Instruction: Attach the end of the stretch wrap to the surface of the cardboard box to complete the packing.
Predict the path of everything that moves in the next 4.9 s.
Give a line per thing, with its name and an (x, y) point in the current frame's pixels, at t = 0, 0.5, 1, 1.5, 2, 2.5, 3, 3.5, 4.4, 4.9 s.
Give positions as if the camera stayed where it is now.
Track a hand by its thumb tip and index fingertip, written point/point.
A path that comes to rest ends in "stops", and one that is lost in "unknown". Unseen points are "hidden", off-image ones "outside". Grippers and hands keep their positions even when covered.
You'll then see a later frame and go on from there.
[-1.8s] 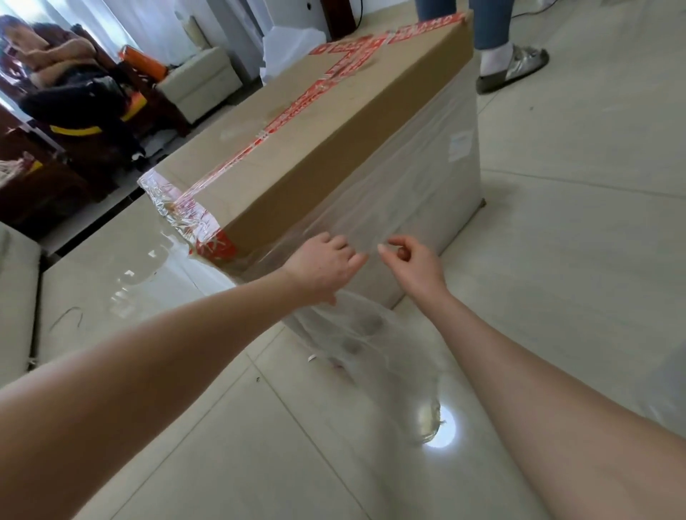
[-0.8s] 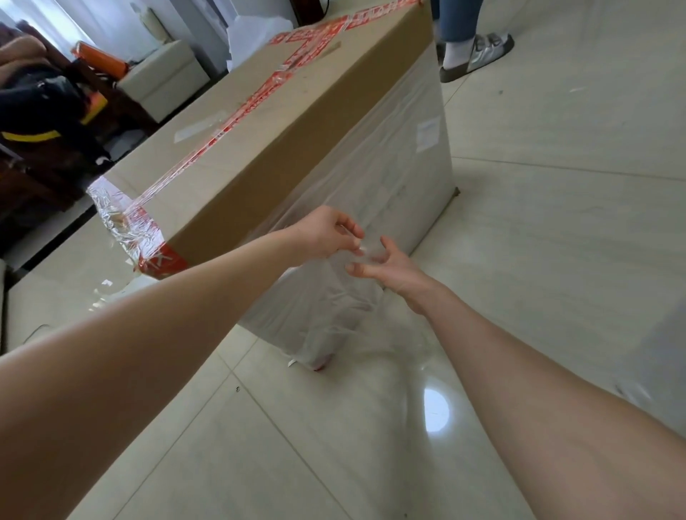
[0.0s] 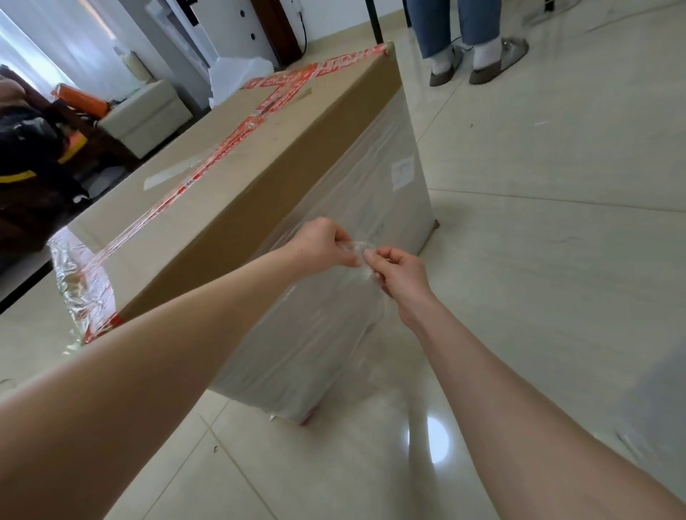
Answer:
clear stretch wrap film: (332, 306) (326, 292) (322, 288) (307, 289) (312, 284) (308, 283) (312, 280) (312, 282) (318, 292) (322, 301)
left hand: (364, 259)/(349, 252) (341, 225)/(345, 227) (347, 218)/(342, 216) (328, 220)/(329, 212) (319, 224)/(314, 205) (328, 215)/(330, 203) (337, 220)/(333, 216) (334, 207)/(325, 203) (329, 205)/(320, 199) (331, 208)/(324, 203)
right hand: (365, 251)/(370, 258) (355, 277)/(368, 278) (374, 262)/(383, 275) (355, 271)/(361, 282) (370, 273)/(377, 285) (332, 225)/(333, 227) (334, 224)/(336, 229) (357, 278)/(363, 277) (408, 290)/(413, 296) (430, 310)/(428, 314)

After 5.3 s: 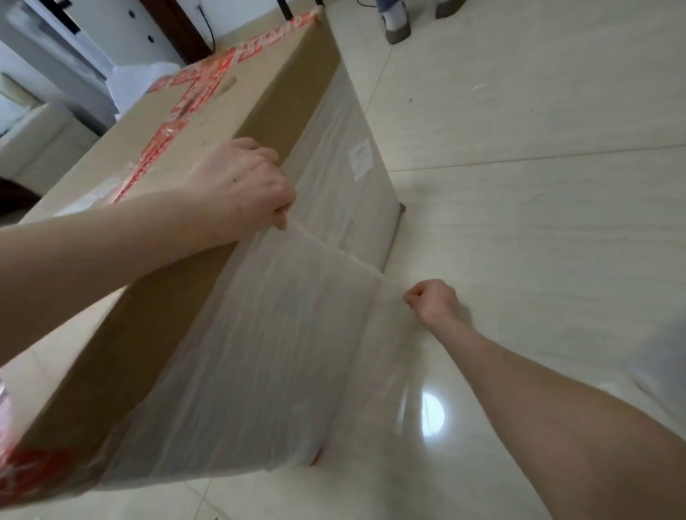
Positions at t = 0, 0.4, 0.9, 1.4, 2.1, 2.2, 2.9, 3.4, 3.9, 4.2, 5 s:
clear stretch wrap film: (300, 316) (291, 311) (292, 312) (294, 319) (297, 278) (291, 274) (311, 302) (308, 298) (310, 314) (307, 304) (300, 306)
left hand: (291, 217)/(276, 211) (278, 215)/(263, 191) (309, 191)/(318, 187) (310, 286)/(328, 237) (351, 303)/(366, 270) (342, 297)/(357, 263) (309, 270)/(311, 234) (352, 228)/(367, 187) (347, 260)/(359, 233) (329, 251)/(337, 215) (327, 257)/(345, 203)
right hand: (404, 296)/(404, 300) (370, 285)/(372, 287) (391, 253)/(402, 250) (319, 256)/(340, 242) (359, 293)/(374, 286) (348, 285)/(363, 276) (343, 258)/(368, 252) (384, 221)/(401, 224) (363, 245)/(372, 254) (354, 243)/(376, 239) (335, 214)/(363, 201)

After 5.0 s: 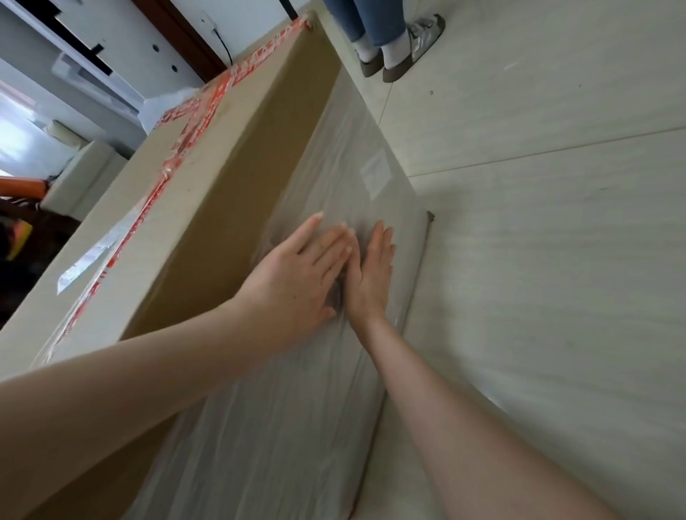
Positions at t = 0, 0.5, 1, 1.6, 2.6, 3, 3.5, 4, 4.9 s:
clear stretch wrap film: (316, 354) (305, 356) (323, 335) (324, 358) (328, 371) (329, 376) (331, 340) (312, 363) (295, 352)
left hand: (340, 298)/(356, 234) (322, 293)/(337, 231) (354, 271)/(359, 210) (359, 315)/(373, 258) (371, 326)/(382, 270) (362, 328)/(374, 272) (380, 278)/(386, 221) (327, 318)/(343, 258) (312, 291)/(328, 226)
right hand: (350, 241)/(381, 221) (337, 236)/(369, 218) (392, 212)/(416, 211) (375, 266)/(397, 260) (391, 285)/(413, 283) (382, 281)/(404, 282) (389, 227)/(412, 225) (349, 245)/(379, 237) (329, 238)/(359, 219)

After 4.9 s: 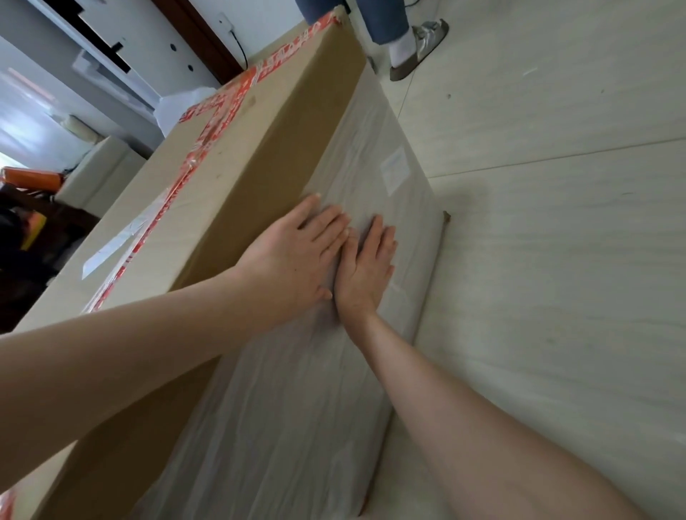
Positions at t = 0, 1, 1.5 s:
clear stretch wrap film: (316, 343) (334, 347) (335, 339)
left hand: (337, 283)/(355, 220) (363, 300)/(382, 251) (383, 245)/(397, 205)
right hand: (352, 233)/(382, 215) (384, 253)/(408, 250) (432, 238)/(452, 242)

